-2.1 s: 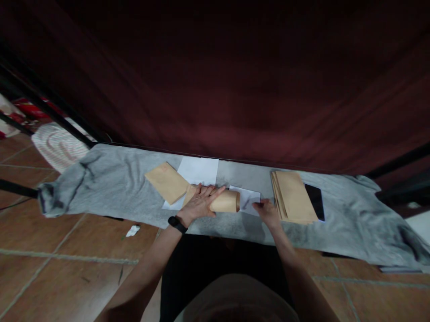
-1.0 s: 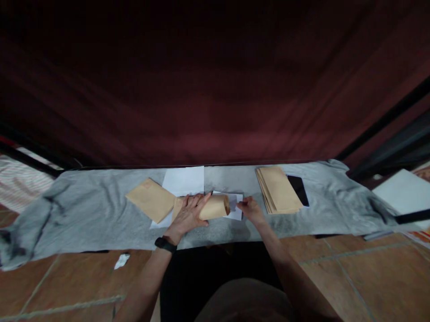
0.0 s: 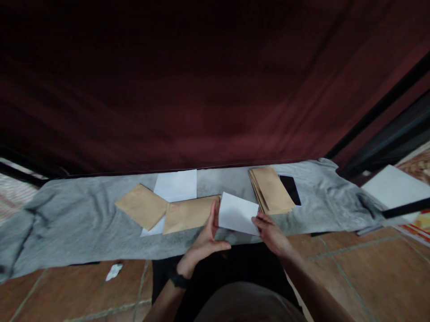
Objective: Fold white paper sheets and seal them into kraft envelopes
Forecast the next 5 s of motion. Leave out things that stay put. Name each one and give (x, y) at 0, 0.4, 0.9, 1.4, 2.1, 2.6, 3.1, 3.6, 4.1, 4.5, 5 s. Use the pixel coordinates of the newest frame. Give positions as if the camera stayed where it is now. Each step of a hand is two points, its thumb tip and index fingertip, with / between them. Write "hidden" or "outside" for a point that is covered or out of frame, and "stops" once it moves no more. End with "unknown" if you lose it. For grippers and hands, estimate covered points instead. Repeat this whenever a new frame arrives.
folded white paper sheet: (239, 214) (227, 227) (236, 223) (242, 206) (235, 210) (229, 211) (229, 216) hidden hidden hidden hidden
kraft envelope: (191, 215) (191, 215) (191, 215) (200, 212) (200, 213) (205, 215) (208, 217) (210, 218) stops
left hand: (229, 245)/(216, 203) (222, 231)/(223, 207) (222, 222)/(221, 212) (205, 229)/(209, 198) (205, 227)/(208, 198) (209, 228)/(211, 199) (212, 230)/(215, 202) (215, 230)/(219, 203) (217, 230)/(220, 203) stops
right hand: (253, 219)/(250, 216) (239, 233)/(235, 231) (249, 223)/(246, 221) (254, 209)/(252, 208) (248, 209)/(249, 213) (237, 206)/(238, 212) (229, 213)/(228, 216) (230, 214)/(226, 218) (231, 214)/(228, 216) (233, 213)/(232, 214) (234, 214)/(235, 205)

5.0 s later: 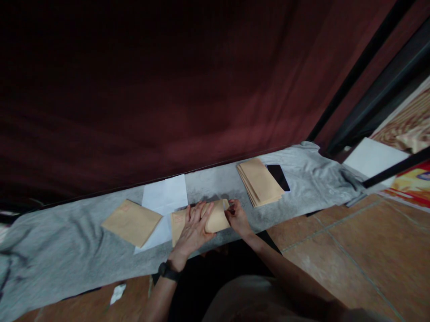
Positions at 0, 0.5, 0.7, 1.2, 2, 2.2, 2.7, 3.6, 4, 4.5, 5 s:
kraft envelope: (206, 220) (206, 220) (206, 220) (219, 192) (211, 204) (210, 204) stops
left hand: (214, 231)/(212, 204) (215, 231)/(213, 204) (214, 230)/(214, 204) (214, 218)/(205, 206) (205, 225)/(200, 214) (200, 225)/(199, 215) (216, 190)/(214, 180) (220, 216)/(223, 204) (220, 234)/(221, 217) (217, 244)/(219, 227) (219, 223)/(220, 207)
right hand: (227, 213)/(227, 203) (226, 213)/(223, 212) (226, 212)/(224, 212) (228, 211)/(229, 210) (233, 218)/(226, 210) (228, 223)/(220, 216) stops

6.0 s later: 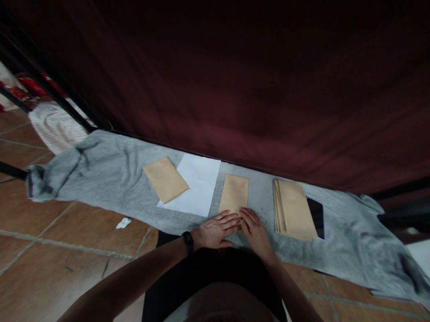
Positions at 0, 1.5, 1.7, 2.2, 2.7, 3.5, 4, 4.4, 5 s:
left hand: (233, 247)/(242, 229) (233, 247)/(243, 230) (234, 246)/(243, 230) (233, 246)/(239, 232) (233, 237)/(239, 223) (247, 204)/(249, 194) (249, 194)/(250, 184) (246, 207)/(250, 197) (238, 231)/(243, 218)
right hand: (243, 222)/(237, 212) (225, 195)/(222, 186) (226, 203)/(221, 195) (233, 220)/(229, 208) (240, 233)/(236, 217) (243, 239)/(235, 227) stops

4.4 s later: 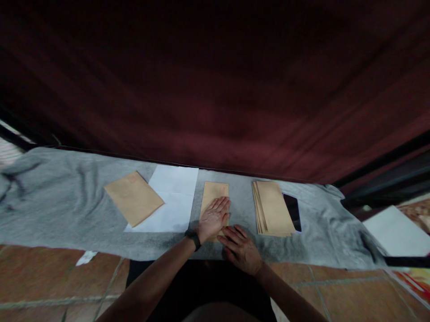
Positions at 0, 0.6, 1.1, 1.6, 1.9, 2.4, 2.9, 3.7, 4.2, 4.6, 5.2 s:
left hand: (228, 214)/(231, 203) (221, 243)/(225, 227) (203, 252)/(212, 238) (202, 249)/(211, 239) (201, 248)/(211, 238) (202, 248)/(211, 238) (208, 231)/(213, 223) (227, 209)/(229, 200) (228, 201)/(231, 192) (226, 203)/(230, 195) (221, 220)/(226, 210)
right hand: (227, 250)/(218, 239) (227, 249)/(218, 238) (228, 249)/(219, 241) (223, 231)/(216, 220) (223, 212)/(222, 199) (222, 204)/(224, 192) (219, 215)/(220, 202) (218, 231)/(214, 227) (220, 229)/(214, 224) (221, 231)/(214, 225) (222, 231)/(215, 230)

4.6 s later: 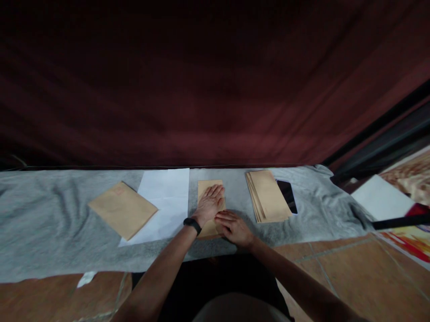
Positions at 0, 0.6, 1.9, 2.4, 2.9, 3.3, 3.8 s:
left hand: (222, 199)/(225, 190) (219, 217)/(223, 206) unknown
right hand: (220, 227)/(213, 223) (221, 227)/(214, 227) (221, 206)/(217, 197) (221, 203)/(218, 194) (222, 212)/(217, 203) (222, 230)/(217, 218) (223, 243)/(215, 240)

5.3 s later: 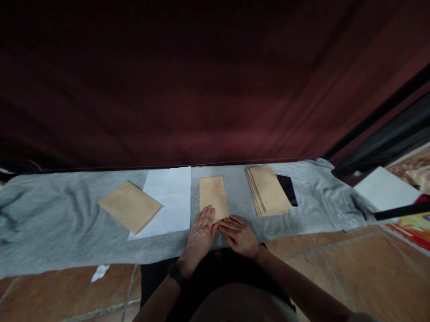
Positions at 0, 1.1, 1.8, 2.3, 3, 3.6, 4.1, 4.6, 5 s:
kraft envelope: (214, 201) (213, 202) (214, 203) (213, 202) (213, 202) (213, 198) (215, 195) (219, 207) (220, 208)
left hand: (215, 225)/(214, 210) (205, 235)/(211, 227) (206, 235)/(212, 227) (205, 235)/(211, 227) (205, 234)/(212, 226) (208, 229)/(212, 216) (206, 207)/(207, 209) unknown
right hand: (227, 237)/(216, 230) (225, 230)/(218, 225) (220, 197)/(219, 187) (221, 205)/(219, 195) (219, 236)/(216, 219) (224, 223)/(215, 216) (240, 209)/(236, 206) (241, 213)/(244, 214) (243, 213)/(244, 210)

